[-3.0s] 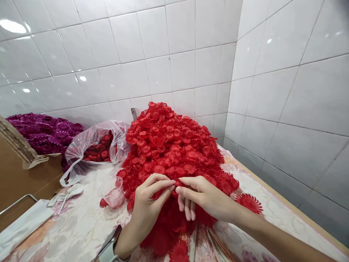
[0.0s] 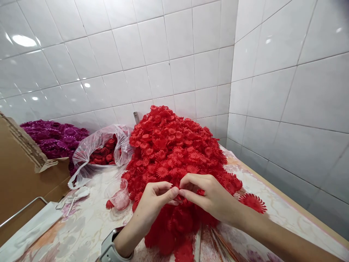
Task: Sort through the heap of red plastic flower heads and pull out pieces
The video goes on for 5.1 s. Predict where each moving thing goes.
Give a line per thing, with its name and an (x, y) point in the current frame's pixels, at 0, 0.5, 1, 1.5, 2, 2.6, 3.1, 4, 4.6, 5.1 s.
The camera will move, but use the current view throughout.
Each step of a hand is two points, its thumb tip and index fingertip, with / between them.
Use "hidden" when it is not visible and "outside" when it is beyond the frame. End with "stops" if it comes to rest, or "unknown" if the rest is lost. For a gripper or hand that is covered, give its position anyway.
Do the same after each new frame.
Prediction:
red plastic flower head: (177, 190) (179, 186) (176, 180) (178, 180) (176, 185) (179, 186) (176, 184) (176, 190) (179, 189) (176, 180)
left hand: (184, 191)/(183, 198) (180, 188)/(179, 194) (176, 184)/(176, 179) (170, 181)/(171, 179) (174, 187)/(177, 185) (180, 188)/(180, 186) (178, 184)/(172, 184) (186, 198)/(173, 203) (179, 188)/(179, 197) (174, 182)/(174, 194)
right hand: (180, 191)/(184, 197) (178, 190)/(179, 194) (180, 189)/(177, 167) (181, 179)/(181, 190) (185, 174)/(179, 192) (181, 189)/(190, 198) (181, 184)/(183, 185) (179, 189)/(186, 198) (184, 184)/(187, 195) (196, 162)/(199, 173)

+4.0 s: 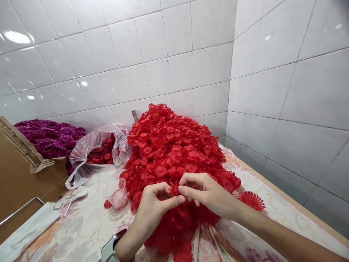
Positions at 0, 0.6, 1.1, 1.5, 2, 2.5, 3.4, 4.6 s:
red plastic flower head: (174, 189) (177, 187) (174, 178) (164, 173) (174, 185) (175, 184) (174, 178) (158, 167)
left hand: (184, 197)/(172, 202) (177, 187)/(178, 196) (172, 181)/(172, 192) (165, 176)/(164, 182) (180, 190)/(173, 198) (179, 189)/(172, 199) (171, 180)/(173, 191) (158, 165)/(154, 172)
right hand: (177, 188)/(184, 197) (182, 183)/(186, 194) (194, 161)/(197, 172) (193, 159)/(195, 168) (177, 194)/(184, 193) (185, 175)/(186, 182) (183, 175)/(181, 176) (201, 150)/(202, 153)

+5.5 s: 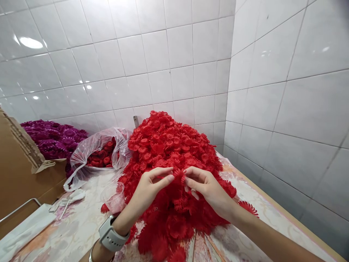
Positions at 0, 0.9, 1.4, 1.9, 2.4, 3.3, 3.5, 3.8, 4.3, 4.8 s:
red plastic flower head: (178, 175) (174, 189) (175, 182) (177, 180) (175, 185) (170, 180) (144, 148) hidden hidden hidden
red plastic flower head: hidden hidden hidden hidden hidden (199, 157) (206, 151) hidden hidden hidden
left hand: (174, 177)/(176, 171) (179, 194)/(174, 193) (174, 182)/(172, 188) (175, 184)/(177, 176) (177, 188)/(175, 193) (172, 185)/(162, 190) (147, 149)/(146, 151) (157, 157)/(159, 155) (81, 180)/(83, 175) (85, 180)/(90, 177)
right hand: (183, 177)/(183, 180) (177, 193)/(177, 198) (194, 167)/(195, 170) (181, 179)/(179, 184) (176, 192)/(178, 192) (200, 159)/(200, 164) (207, 153)/(207, 155) (197, 165)/(194, 165) (197, 170)/(190, 169) (199, 174)/(192, 178)

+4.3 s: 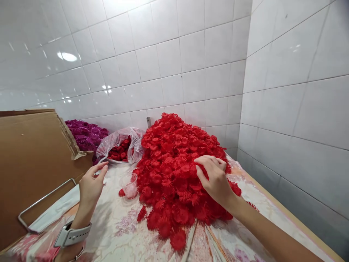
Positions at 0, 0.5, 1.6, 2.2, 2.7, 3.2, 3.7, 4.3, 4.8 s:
small stack of red flower heads: hidden hidden hidden hidden (142, 171) (166, 169) (164, 174) (162, 172) (163, 172)
left hand: (107, 166)/(107, 164) (108, 168)/(111, 167) (129, 151)/(129, 147) (125, 142)/(124, 141) (139, 167)/(147, 167) (167, 156)/(166, 174) (166, 162)/(171, 173) (165, 164)/(169, 165) (165, 162)/(167, 162)
right hand: (200, 166)/(195, 165) (202, 171)/(195, 173) (201, 172)/(193, 172) (198, 178)/(189, 176) (193, 180)/(187, 185) (193, 180)/(188, 186) (193, 183)/(187, 190) stops

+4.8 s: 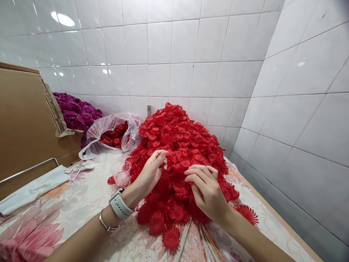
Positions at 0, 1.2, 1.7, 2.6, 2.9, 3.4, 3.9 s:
small stack of red flower heads: (163, 163) (163, 156) (164, 161) (163, 158) (161, 153) (162, 155) hidden
left hand: (167, 153)/(169, 153) (166, 153)/(166, 148) (167, 157)/(167, 157) (167, 154)/(165, 157) (166, 154)/(163, 150) (162, 153)/(163, 149) (157, 146)/(157, 160)

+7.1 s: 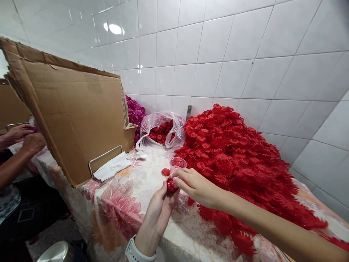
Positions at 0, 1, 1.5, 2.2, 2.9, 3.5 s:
small stack of red flower heads: (171, 186) (175, 188) (184, 144) (183, 147) (218, 160) (292, 220)
left hand: (170, 181)/(173, 173) (172, 184)/(176, 178) (187, 149)/(189, 143) (184, 152)/(186, 143) (217, 164)/(218, 159) (209, 203)/(210, 196)
right hand: (173, 179)/(172, 186) (182, 185)/(177, 187) (206, 152)/(197, 152) (190, 161)/(179, 156) (219, 161)/(220, 161) (290, 220)/(280, 217)

